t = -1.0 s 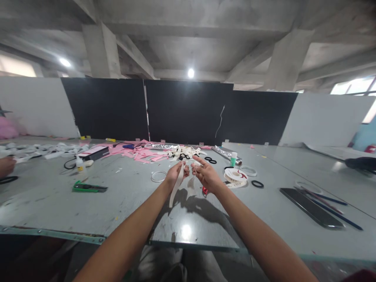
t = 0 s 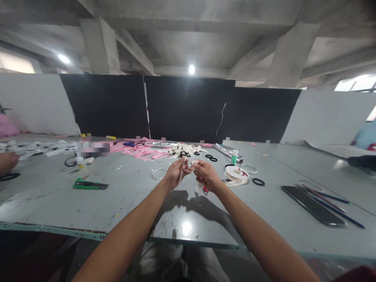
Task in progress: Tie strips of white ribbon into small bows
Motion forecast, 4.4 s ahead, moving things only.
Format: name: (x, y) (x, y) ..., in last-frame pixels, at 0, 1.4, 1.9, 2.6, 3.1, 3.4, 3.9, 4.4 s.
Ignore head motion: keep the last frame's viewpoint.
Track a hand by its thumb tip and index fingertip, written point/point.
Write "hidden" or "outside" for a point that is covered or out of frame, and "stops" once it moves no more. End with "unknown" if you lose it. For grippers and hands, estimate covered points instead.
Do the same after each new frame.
white printed ribbon strip: (190, 164) (195, 175) (192, 172) (186, 170) (181, 173) (195, 171) (190, 176) (185, 173)
left hand: (185, 156)/(188, 161) (194, 174)/(195, 160) (191, 168)/(190, 160) (184, 159)/(186, 162) (181, 159)/(181, 164) (188, 162)/(186, 167) (183, 158)/(182, 164) (185, 160)/(184, 162)
right hand: (193, 164)/(193, 167) (193, 170)/(195, 172) (193, 167)/(193, 168) (199, 160)/(199, 164) (195, 164)/(195, 157) (198, 160)/(195, 164) (196, 164)/(195, 157) (197, 161)/(195, 162)

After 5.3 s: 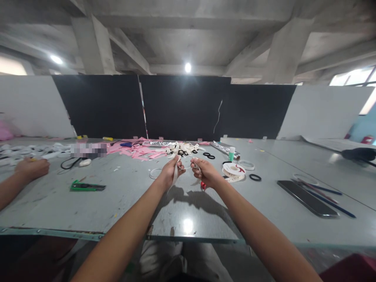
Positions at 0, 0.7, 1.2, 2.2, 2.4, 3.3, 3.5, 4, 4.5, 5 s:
white printed ribbon strip: (177, 169) (186, 165) (191, 170) (190, 180) (190, 178) (192, 171) (192, 169) (190, 166) (190, 166) (194, 162)
left hand: (180, 155)/(179, 161) (188, 167)/(186, 156) (193, 170)/(187, 152) (188, 170)/(187, 160) (188, 168)/(187, 162) (189, 163)/(188, 164) (189, 164)/(187, 165) (185, 161)/(184, 166) (187, 163)/(185, 166) (180, 157)/(179, 161)
right hand: (195, 159)/(191, 162) (185, 164)/(186, 166) (190, 162)/(192, 164) (187, 168)/(185, 171) (188, 171)/(185, 173) (192, 160)/(190, 163) (191, 161)/(191, 162) (192, 164)/(190, 158) (190, 164)/(191, 159) (199, 160)/(199, 154)

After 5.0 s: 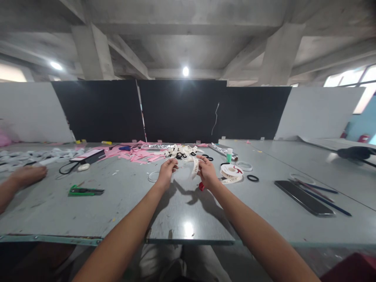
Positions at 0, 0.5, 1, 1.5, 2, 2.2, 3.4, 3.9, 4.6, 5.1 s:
left hand: (178, 159)/(177, 163) (183, 164)/(182, 164) (184, 164)/(183, 164) (183, 164)/(182, 168) (187, 166)/(186, 167) (188, 166)/(186, 169) (185, 164)/(182, 167) (188, 168)/(184, 167) (182, 162)/(180, 161) (186, 166)/(182, 167)
right hand: (196, 162)/(197, 156) (194, 162)/(194, 159) (191, 164)/(190, 162) (191, 162)/(186, 164) (187, 165)/(186, 168) (188, 166)/(187, 169) (191, 162)/(189, 163) (189, 165)/(191, 167) (184, 169)/(186, 164) (191, 165)/(191, 160)

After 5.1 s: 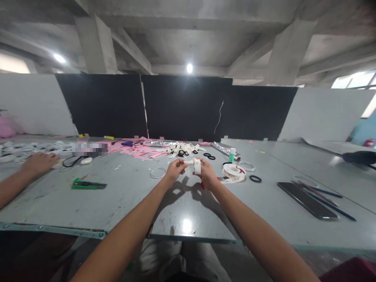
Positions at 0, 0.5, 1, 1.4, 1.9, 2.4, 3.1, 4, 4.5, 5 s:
white printed ribbon strip: (194, 164) (191, 161) (187, 163) (190, 165) (189, 166) (190, 169) (189, 168) stops
left hand: (189, 164)/(185, 165) (183, 160)/(179, 162) (182, 160)/(181, 158) (188, 164)/(185, 163) (187, 164)/(181, 163) (187, 162)/(186, 162) (186, 162)/(185, 161) (186, 162)/(186, 160) (187, 162)/(187, 160) (185, 162)/(182, 159)
right hand: (194, 164)/(194, 158) (198, 162)/(200, 158) (193, 165)/(192, 166) (194, 162)/(196, 172) (193, 164)/(195, 171) (191, 166)/(193, 172) (193, 164)/(191, 166) (192, 166)/(190, 164) stops

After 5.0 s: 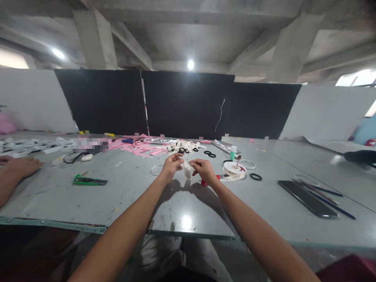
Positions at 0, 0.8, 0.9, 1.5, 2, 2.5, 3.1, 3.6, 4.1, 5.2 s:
left hand: (186, 160)/(183, 156) (186, 159)/(183, 156) (186, 159)/(182, 156) (189, 161)/(186, 156) (188, 160)/(186, 158) (191, 161)/(190, 162) (190, 163)/(189, 163) (189, 161)/(187, 164) (189, 162)/(186, 165) (184, 167)/(192, 162)

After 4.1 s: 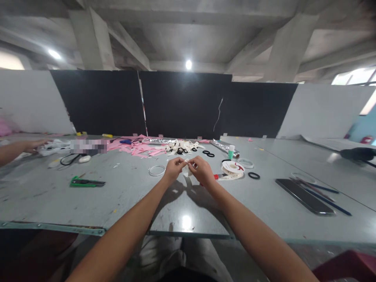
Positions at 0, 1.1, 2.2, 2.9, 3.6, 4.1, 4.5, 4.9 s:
left hand: (187, 162)/(185, 165) (182, 167)/(190, 162) (187, 158)/(188, 160) (186, 158)/(191, 157) (193, 166)/(196, 166) (184, 155)/(184, 154) stops
right hand: (189, 164)/(188, 165) (192, 162)/(191, 164) (186, 165)/(187, 162) (186, 165)/(187, 166) (190, 168)/(185, 162) (190, 163)/(188, 156) (191, 160)/(192, 156) (190, 161)/(189, 157)

